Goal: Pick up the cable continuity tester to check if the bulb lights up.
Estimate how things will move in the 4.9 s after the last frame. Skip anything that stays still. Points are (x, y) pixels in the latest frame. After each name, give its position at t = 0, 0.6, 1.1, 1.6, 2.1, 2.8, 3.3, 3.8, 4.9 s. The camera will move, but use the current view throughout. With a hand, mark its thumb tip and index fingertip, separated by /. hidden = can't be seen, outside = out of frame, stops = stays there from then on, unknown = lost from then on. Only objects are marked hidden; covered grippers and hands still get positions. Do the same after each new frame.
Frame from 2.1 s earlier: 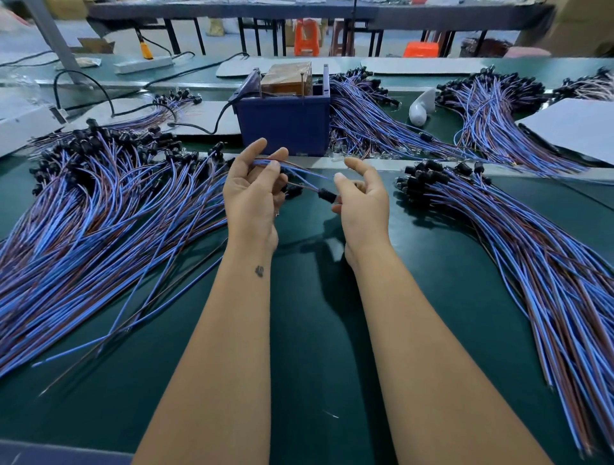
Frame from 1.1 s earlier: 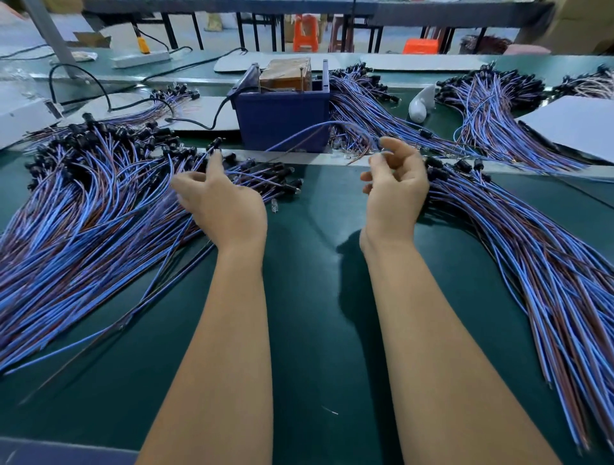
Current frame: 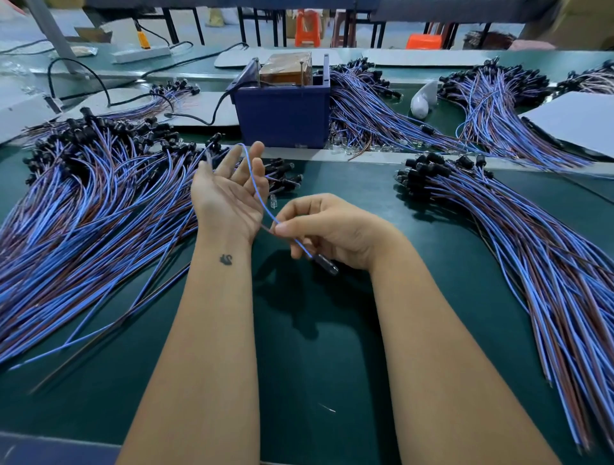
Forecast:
blue and brown cable with bulb: (259, 195) (313, 205) (328, 203) (332, 204) (330, 200) (326, 197) (326, 195) (328, 194) (323, 197)
left hand: (207, 163)/(246, 150) (326, 184)/(328, 203) (289, 164)/(309, 169) (259, 178)/(277, 161) (255, 166)/(258, 152) (260, 168)/(263, 155) (261, 168)/(267, 157) (263, 169)/(269, 156) (266, 168)/(272, 154)
right hand: (275, 234)/(280, 231) (330, 167)/(324, 191) (351, 163)/(336, 167) (348, 172)/(339, 148) (350, 184)/(343, 145) (340, 179)/(335, 142) (339, 181)/(338, 144) (343, 179)/(343, 142) (334, 184)/(328, 141)

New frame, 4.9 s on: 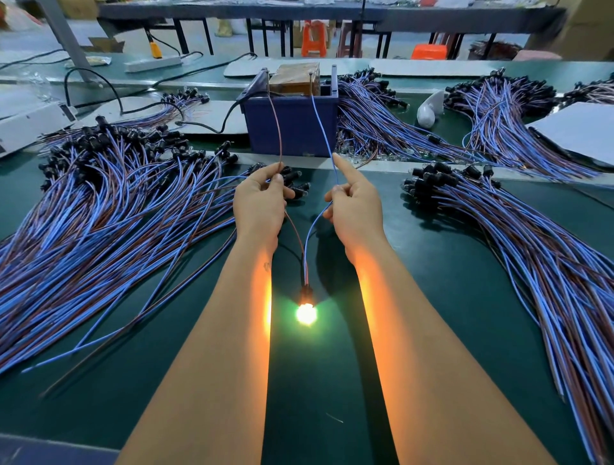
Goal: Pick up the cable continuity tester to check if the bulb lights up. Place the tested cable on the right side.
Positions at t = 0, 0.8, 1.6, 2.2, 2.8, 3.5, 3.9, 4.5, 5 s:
blue and brown cable with bulb: (330, 205) (314, 213) (318, 164) (403, 214) (507, 200) hidden hidden hidden hidden
blue and brown cable with bulb: hidden hidden hidden hidden hidden (217, 213) (216, 204) (333, 177) (340, 191)
left hand: (275, 176)/(281, 162) (309, 170)/(315, 173) (289, 151)/(299, 170) (399, 244)/(419, 231) (343, 209)/(359, 196) (263, 203)/(268, 184) (257, 172)/(266, 162) (360, 191)/(366, 221) (297, 162)/(320, 174)
right hand: (341, 192)/(336, 151) (317, 188)/(307, 173) (358, 169)/(348, 161) (413, 180)/(402, 158) (432, 170)/(432, 152) (309, 207)/(298, 202) (331, 197)/(319, 192) (348, 177)/(330, 180) (334, 185)/(327, 177)

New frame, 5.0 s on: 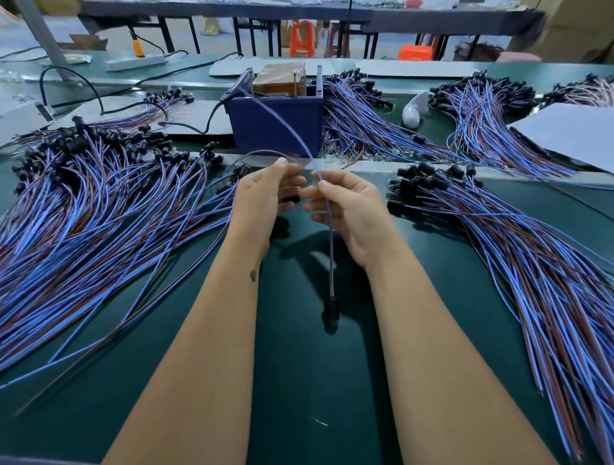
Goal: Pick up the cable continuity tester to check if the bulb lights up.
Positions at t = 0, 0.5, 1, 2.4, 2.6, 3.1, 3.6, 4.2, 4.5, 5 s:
blue and brown cable with bulb: (324, 192) (310, 198) (325, 202) (323, 204) (323, 202) (321, 202) (320, 205) (324, 203) (326, 202) (329, 200)
left hand: (281, 163)/(305, 175) (305, 181)/(314, 183) (279, 173)/(291, 179) (264, 172)/(281, 175) (255, 173)/(271, 173) (244, 177)/(258, 174) stops
right hand: (319, 186)/(312, 178) (309, 191)/(303, 195) (325, 183)/(320, 188) (323, 186)/(318, 190) (323, 186)/(319, 190) (319, 184)/(314, 189) (316, 185)/(308, 189) (325, 183)/(318, 187) (327, 184)/(321, 188) (331, 182)/(324, 185)

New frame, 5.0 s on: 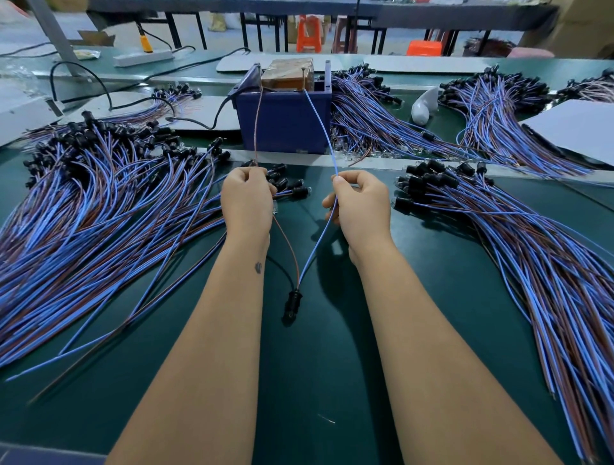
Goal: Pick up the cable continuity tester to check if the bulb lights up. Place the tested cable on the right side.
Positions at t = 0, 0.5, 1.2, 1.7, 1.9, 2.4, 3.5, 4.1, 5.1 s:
blue and brown cable with bulb: (337, 197) (310, 205) (309, 151) (390, 218) (436, 242) (567, 221) hidden hidden hidden
blue and brown cable with bulb: hidden hidden hidden hidden hidden hidden (223, 216) (270, 180) (346, 162)
left hand: (255, 175)/(268, 173) (307, 168)/(314, 175) (278, 143)/(290, 154) (390, 230)/(404, 225) (385, 245)/(419, 235) (298, 190)/(312, 170) (281, 196)/(287, 183) (335, 163)/(360, 174) (278, 168)/(288, 161)
right hand: (339, 178)/(333, 182) (307, 183)/(305, 188) (341, 165)/(328, 155) (389, 160)/(386, 149) (404, 177)/(392, 170) (486, 153)/(491, 134) (315, 200)/(311, 190) (349, 161)/(316, 167) (351, 165)/(343, 154)

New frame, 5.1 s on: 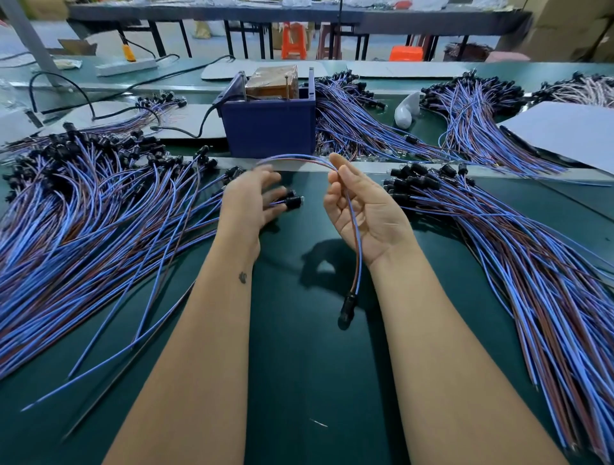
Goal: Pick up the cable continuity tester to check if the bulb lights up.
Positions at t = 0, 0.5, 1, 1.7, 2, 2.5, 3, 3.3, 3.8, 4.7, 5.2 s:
blue and brown cable with bulb: (331, 168) (302, 199) (311, 204) (328, 200) (326, 197) (344, 201) (348, 207) (347, 201) (343, 195) (329, 196) (331, 197)
left hand: (264, 175)/(275, 168) (289, 174)/(298, 156) (308, 182)/(295, 165) (250, 172)/(258, 170) (233, 168)/(240, 164) (215, 175)/(220, 172) (221, 173)/(226, 169) (225, 165)/(231, 160) (244, 173)/(250, 170) (255, 174)/(261, 171) (257, 175)/(262, 172)
right hand: (336, 171)/(328, 160) (298, 198)/(292, 203) (308, 195)/(299, 198) (334, 177)/(331, 180) (330, 177)/(326, 179) (346, 187)/(342, 188) (349, 184)/(347, 186) (348, 179)/(346, 179) (343, 174)/(340, 176) (330, 173)/(324, 175) (334, 175)/(328, 177)

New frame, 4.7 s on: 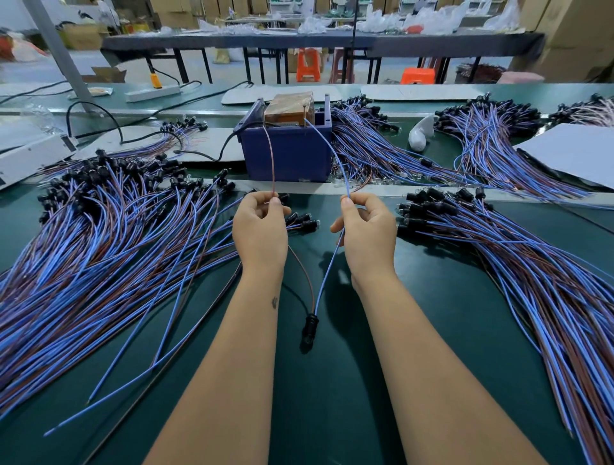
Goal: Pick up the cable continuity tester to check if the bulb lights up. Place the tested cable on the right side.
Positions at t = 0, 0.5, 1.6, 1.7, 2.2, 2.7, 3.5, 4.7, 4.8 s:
blue and brown cable with bulb: (345, 221) (347, 222) (339, 227) (334, 228) (314, 226) (394, 198) outside hidden hidden
left hand: (273, 198)/(278, 196) (274, 199)/(280, 197) (278, 203)/(283, 198) (290, 201)/(294, 198) (295, 193)/(298, 201) (386, 199)/(395, 206) (487, 299)/(510, 299) (293, 229)/(307, 216) (296, 227)/(308, 211)
right hand: (346, 198)/(340, 201) (351, 200)/(344, 202) (338, 201)/(331, 205) (332, 201)/(326, 207) (309, 225)/(314, 242) (465, 176)/(456, 170) (544, 238)/(535, 213) (321, 234)/(324, 225) (318, 233)/(325, 229)

